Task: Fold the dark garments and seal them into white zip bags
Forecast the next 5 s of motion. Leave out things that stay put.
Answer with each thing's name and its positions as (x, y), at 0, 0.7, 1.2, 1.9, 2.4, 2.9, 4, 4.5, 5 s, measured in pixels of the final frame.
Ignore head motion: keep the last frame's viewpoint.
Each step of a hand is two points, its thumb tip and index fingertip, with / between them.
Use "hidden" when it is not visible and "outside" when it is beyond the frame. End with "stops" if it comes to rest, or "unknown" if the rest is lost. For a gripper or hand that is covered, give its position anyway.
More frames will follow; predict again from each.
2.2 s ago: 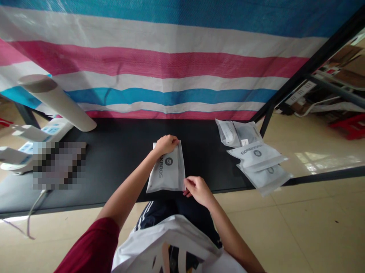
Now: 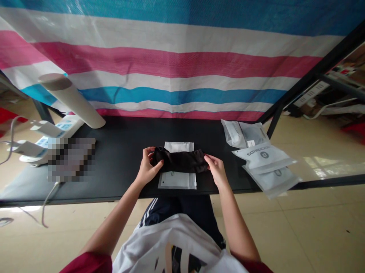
dark brown garment: (180, 162) (181, 151) (181, 151) (176, 159) (174, 159) (175, 155) (172, 154) (170, 153) (174, 150)
left hand: (163, 161)/(156, 149) (160, 157)/(163, 149) (174, 152)/(177, 151) (146, 153)/(142, 147) (135, 149)/(131, 142) (147, 162)/(144, 156) (163, 168)/(148, 151) (165, 172)/(156, 150) (160, 167)/(152, 148)
right hand: (205, 157)/(202, 155) (202, 158)/(200, 159) (192, 152)/(190, 149) (197, 163)/(195, 158) (196, 169)/(199, 158) (197, 165)/(198, 155) (202, 163)/(201, 155) (198, 165)/(201, 155) (193, 146)/(205, 150)

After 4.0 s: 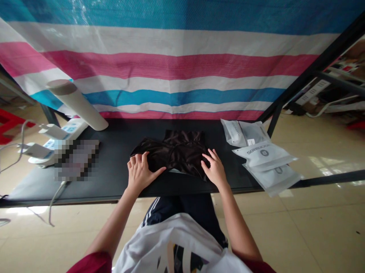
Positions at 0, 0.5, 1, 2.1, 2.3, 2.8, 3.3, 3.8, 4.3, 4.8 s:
left hand: (164, 167)/(149, 152) (167, 171)/(157, 150) (161, 166)/(153, 148) (153, 158)/(144, 150) (152, 158)/(143, 150) (149, 159)/(143, 151) (149, 159)/(144, 151) (148, 159)/(143, 151) (142, 158)/(133, 149) (139, 149)/(138, 148)
right hand: (202, 162)/(201, 154) (198, 164)/(201, 154) (193, 146)/(205, 150) (194, 145)/(204, 149) (197, 141)/(205, 148) (198, 140)/(203, 146) (197, 141)/(202, 146) (197, 142)/(202, 146) (196, 144)/(201, 148) (193, 149)/(198, 150)

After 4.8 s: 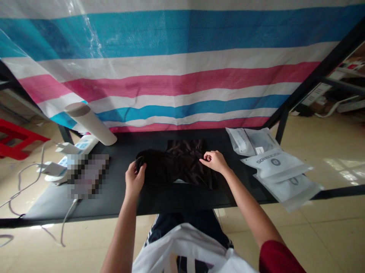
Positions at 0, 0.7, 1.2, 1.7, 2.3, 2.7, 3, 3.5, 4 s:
dark brown garment: (177, 165) (190, 163) (187, 176) (185, 172) (189, 151) (185, 149) (185, 147) (187, 151) (186, 148)
left hand: (147, 164)/(146, 162) (188, 173)/(185, 158) (173, 213)/(176, 190) (163, 182)/(161, 187) (172, 155)/(168, 148) (169, 152)/(169, 147) (170, 150)/(169, 148) (163, 152)/(166, 153) (167, 153)/(170, 150)
right hand: (201, 160)/(206, 161) (201, 160)/(205, 160) (212, 212)/(206, 190) (209, 176)/(208, 179) (204, 151)/(205, 144) (203, 149)/(205, 150) (202, 147)/(201, 144) (207, 147)/(205, 149) (202, 148)/(204, 139)

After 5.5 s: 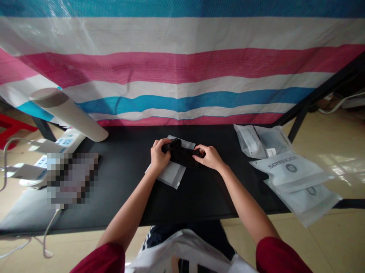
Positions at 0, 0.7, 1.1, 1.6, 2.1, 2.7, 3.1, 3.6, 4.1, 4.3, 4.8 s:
white zip bag with logo: (175, 163) (175, 163) (175, 163) (175, 163) (171, 159) (167, 154) (174, 152) (176, 148) (179, 160) (180, 158) (178, 147)
dark brown garment: (183, 154) (186, 152) (185, 152) (186, 152) (192, 151) (198, 145) (202, 152) (193, 157) (193, 160) hidden hidden
left hand: (166, 152)/(171, 143) (171, 153)/(178, 148) (176, 147)/(172, 145) (180, 154)/(179, 146) (191, 158)/(184, 158) (182, 162)/(181, 160) (183, 157)/(185, 158) (188, 155)/(187, 158) (192, 161)/(191, 164) (195, 163)/(194, 162) (190, 160)/(191, 162)
right hand: (194, 156)/(194, 152) (199, 149)/(198, 147) (198, 149)/(197, 148) (191, 153)/(190, 151) (192, 154)/(195, 147) (200, 147)/(201, 138) (207, 145)/(198, 145) (193, 151)/(192, 151) (189, 156)/(188, 158) (186, 156)/(186, 158) (190, 157)/(197, 156)

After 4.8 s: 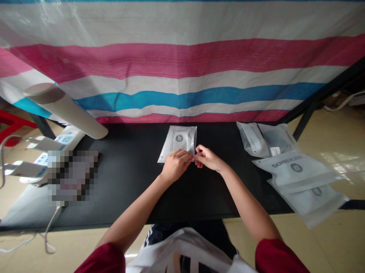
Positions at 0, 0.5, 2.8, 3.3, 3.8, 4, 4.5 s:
white zip bag with logo: (179, 146) (184, 156) (123, 138) stops
white zip bag with logo: (295, 170) (295, 170) (211, 172) (178, 172) (176, 165) (172, 160) (175, 158)
left hand: (192, 159)/(192, 160) (200, 172)/(202, 174) (168, 139)/(168, 136) (189, 142)/(190, 141) (180, 137)/(181, 139) (170, 133)/(171, 134) (177, 136)/(173, 128)
right hand: (191, 156)/(198, 154) (196, 151)/(207, 148) (226, 155)/(225, 149) (189, 146)/(191, 147) (183, 155)/(186, 159) (185, 167)/(190, 171) (193, 153)/(190, 148)

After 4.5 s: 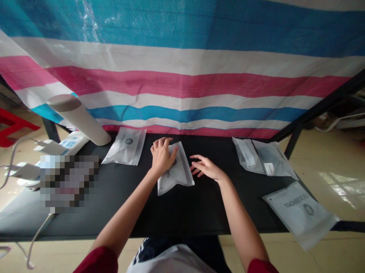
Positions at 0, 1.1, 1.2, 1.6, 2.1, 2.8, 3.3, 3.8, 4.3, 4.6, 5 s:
white zip bag with logo: (175, 168) (182, 174) (183, 174) (188, 174) (200, 189) stops
dark brown garment: hidden (195, 165) (196, 165) (214, 158) (191, 163) (187, 158) (191, 159) (192, 166) (187, 165) (184, 165) (183, 164)
left hand: (177, 148)/(174, 140) (192, 168)/(186, 150) (192, 168)/(185, 150) (200, 169)/(193, 153) (180, 166)/(174, 145) (164, 160)/(171, 149) (172, 165)/(171, 153) (181, 167)/(183, 158) (146, 150)/(143, 160) (154, 148)/(157, 158) (176, 159)/(175, 150)
right hand: (191, 164)/(189, 160) (186, 170)/(190, 172) (190, 168)/(193, 170) (219, 151)/(219, 155) (202, 155)/(201, 155) (210, 153)/(209, 158) (212, 151)/(209, 154) (199, 156)/(198, 156) (206, 156)/(205, 154) (202, 159)/(201, 156) (199, 159)/(198, 156)

